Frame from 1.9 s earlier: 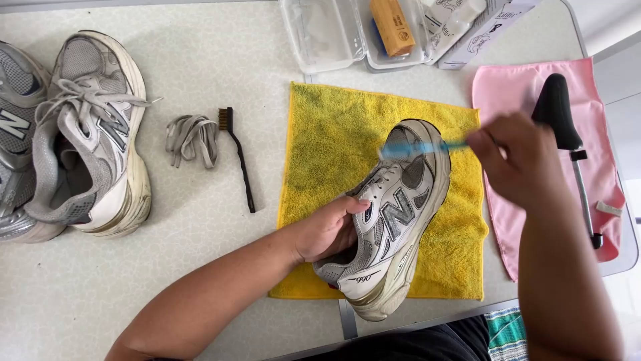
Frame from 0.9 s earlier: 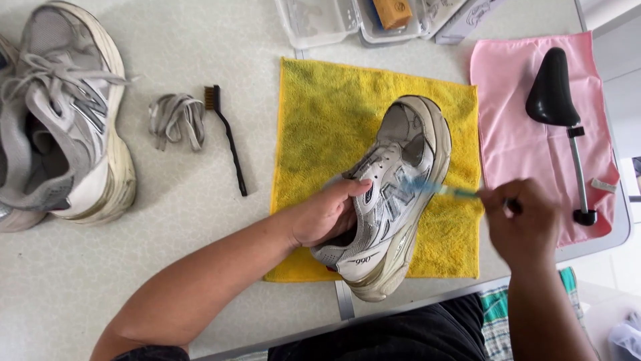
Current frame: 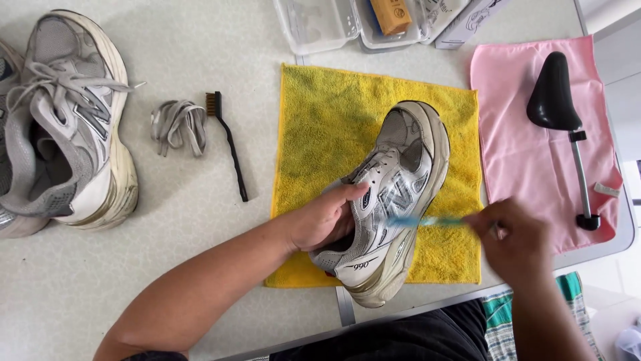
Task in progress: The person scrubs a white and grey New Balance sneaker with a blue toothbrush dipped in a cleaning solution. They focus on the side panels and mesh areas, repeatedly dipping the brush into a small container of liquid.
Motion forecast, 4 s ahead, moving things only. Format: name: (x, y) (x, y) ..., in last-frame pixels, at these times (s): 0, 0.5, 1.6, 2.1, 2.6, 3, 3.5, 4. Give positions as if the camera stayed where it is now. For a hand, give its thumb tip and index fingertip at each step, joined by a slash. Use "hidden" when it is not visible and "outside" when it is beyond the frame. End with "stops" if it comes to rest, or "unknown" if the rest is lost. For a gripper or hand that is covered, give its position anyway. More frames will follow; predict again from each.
blue toothbrush: (446, 221) (438, 181) (421, 205) (424, 217) (430, 202) (416, 202) (410, 203) (432, 193)
left hand: (367, 185)/(399, 201) (363, 171)/(407, 187) (341, 165)/(396, 175) (338, 164)/(409, 179) (337, 166)/(402, 177) (333, 165)/(404, 180) (332, 165)/(389, 171) (334, 163)/(403, 177)
right hand: (469, 220)/(475, 218) (467, 179)/(483, 184) (448, 203)/(468, 214) (449, 210)/(469, 208) (458, 192)/(468, 188) (440, 194)/(451, 189) (431, 193)/(448, 189) (455, 186)/(467, 177)

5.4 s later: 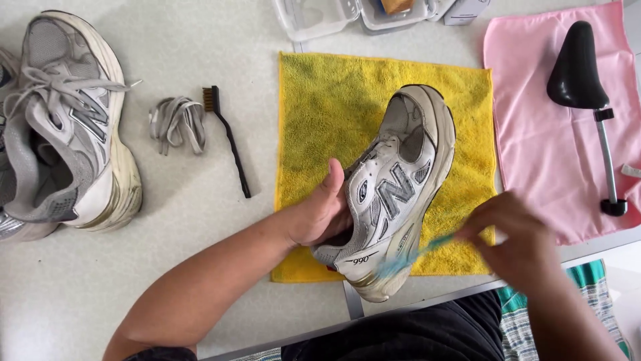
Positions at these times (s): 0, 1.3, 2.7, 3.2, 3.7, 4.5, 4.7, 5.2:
unlaced white and grey New Balance sneaker: (390, 195) (384, 196) (388, 191) (387, 195) (382, 195) (387, 183) (379, 178) (386, 183)
blue toothbrush: (433, 245) (467, 161) outside (353, 5) outside (436, 206) (471, 165) (469, 178)
left hand: (330, 162)/(402, 173) (334, 160)/(402, 180) (351, 165)/(403, 185) (351, 166)/(401, 180) (339, 159)/(398, 167) (341, 158)/(398, 180) (343, 161)/(391, 179) (353, 175)/(410, 198)
right hand: (459, 232)/(461, 234) (492, 174)/(485, 169) outside outside/(371, 0) outside (468, 201)/(476, 188) (498, 163)/(516, 156) (497, 172)/(509, 161)

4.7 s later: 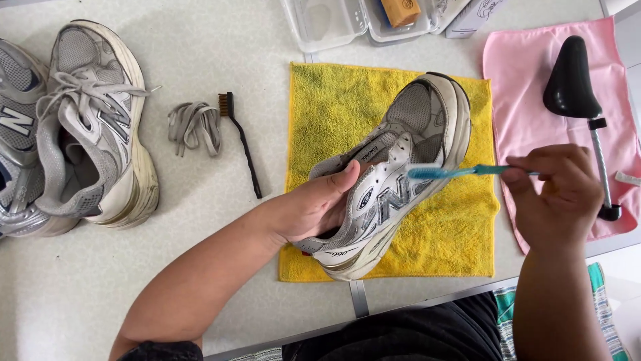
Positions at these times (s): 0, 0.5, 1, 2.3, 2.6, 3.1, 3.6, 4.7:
unlaced white and grey New Balance sneaker: (389, 180) (396, 185) (410, 197) (407, 191) (403, 188) (408, 192) (408, 187) (403, 189)
blue toothbrush: (475, 170) (473, 182) (498, 180) (456, 203) (445, 215) (467, 205) (487, 186) (437, 221)
left hand: (356, 164)/(400, 182) (366, 177)/(418, 200) (378, 199)/(423, 217) (364, 186)/(423, 204) (361, 197)/(425, 190) (364, 204)/(425, 192) (362, 202)/(419, 185) (361, 192)/(423, 196)
right hand: (500, 168)/(517, 162) (500, 177)/(511, 167) (527, 175)/(542, 165) (487, 194)/(494, 194) (471, 206)/(480, 195) (510, 189)/(515, 190) (523, 176)/(530, 180) (468, 205)/(473, 203)

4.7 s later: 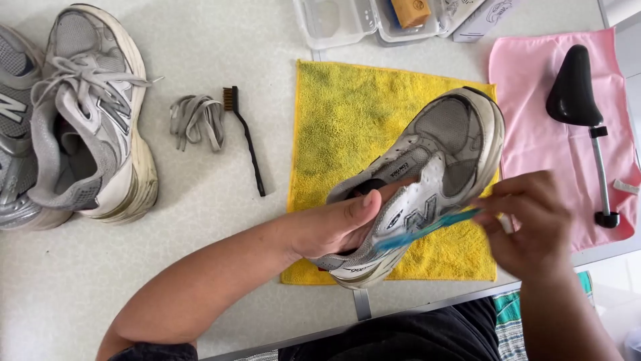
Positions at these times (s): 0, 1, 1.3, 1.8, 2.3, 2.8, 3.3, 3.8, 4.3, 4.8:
unlaced white and grey New Balance sneaker: (413, 191) (412, 191) (409, 187) (411, 193) (416, 194) (417, 199) (419, 197) (411, 189) (407, 187) (398, 186)
blue toothbrush: (441, 224) (456, 211) (493, 191) (477, 206) (473, 217) (466, 233) (475, 231) (468, 222) (477, 208) (461, 212)
left hand: (372, 193)/(430, 198) (369, 191)/(421, 207) (368, 187)/(427, 205) (368, 198)/(425, 213) (372, 203)/(413, 203) (373, 210)/(430, 206) (376, 211)/(424, 196) (371, 200)/(418, 191) (368, 198)/(404, 179) (368, 193)/(397, 169)
right hand: (473, 208)/(477, 207) (501, 196)/(497, 207) (533, 181)/(532, 177) (518, 192)/(524, 194) (507, 206)/(512, 201) (502, 227)/(504, 224) (511, 221)/(514, 216) (504, 209)/(507, 202) (507, 205)/(512, 206) (490, 208)/(481, 207)

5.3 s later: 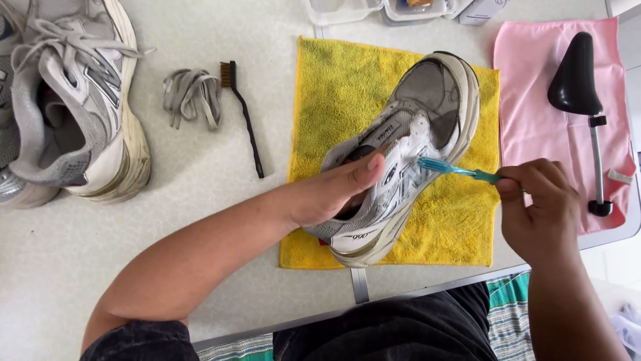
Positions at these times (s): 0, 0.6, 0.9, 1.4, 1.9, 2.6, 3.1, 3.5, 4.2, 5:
unlaced white and grey New Balance sneaker: (399, 162) (391, 158) (391, 156) (388, 158) (385, 157) (370, 153) (366, 149) stops
blue toothbrush: (473, 173) (423, 206) (436, 184) (427, 183) (440, 143) outside outside outside outside outside
left hand: (372, 158)/(391, 150) (351, 139)/(380, 141) (348, 137)/(389, 138) (346, 133)/(412, 141) (347, 128)/(420, 145) (331, 104)/(386, 132) (327, 99)/(370, 126) (328, 103)/(372, 127) stops
right hand: (501, 176)/(499, 181) (451, 203)/(446, 201) (471, 180)/(466, 178) (459, 179)/(453, 175) (469, 144)/(462, 148) outside outside outside outside (460, 2)/outside

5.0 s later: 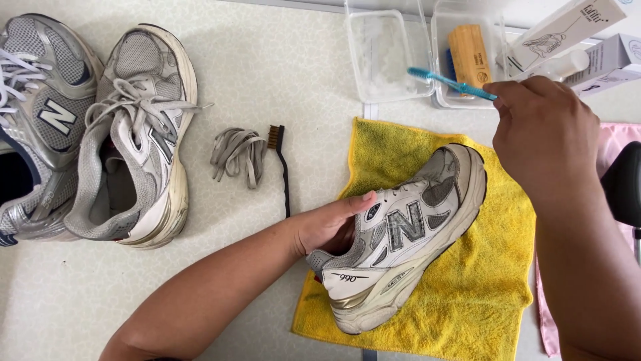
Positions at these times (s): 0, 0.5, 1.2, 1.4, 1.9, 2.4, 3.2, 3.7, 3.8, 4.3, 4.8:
unlaced white and grey New Balance sneaker: (400, 237) (403, 239) (414, 249) (413, 248) (415, 248) (414, 251) (416, 249) (415, 258) stops
blue toothbrush: (459, 86) (448, 269) (474, 272) (437, 299) (433, 299) (431, 297) (464, 276) (466, 265) (438, 290) (456, 264) (466, 248)
left hand: (372, 191)/(404, 208) (372, 192)/(407, 211) (382, 223)/(392, 208) (381, 226)/(389, 209) (385, 229)/(393, 213) (383, 229)/(392, 214) (385, 222)/(396, 206) (379, 221)/(436, 231) (376, 223)/(424, 218) (379, 218)/(432, 222) (375, 218)/(428, 219)
right hand: (514, 108)/(492, 90) (489, 263)/(488, 258) (507, 276)/(515, 280) (471, 299)/(475, 301) (469, 298)/(476, 301) (465, 302)/(470, 300) (501, 278)/(512, 281) (491, 266)/(499, 268) (467, 293)/(472, 293) (485, 268)/(490, 268) (495, 258)/(501, 261)

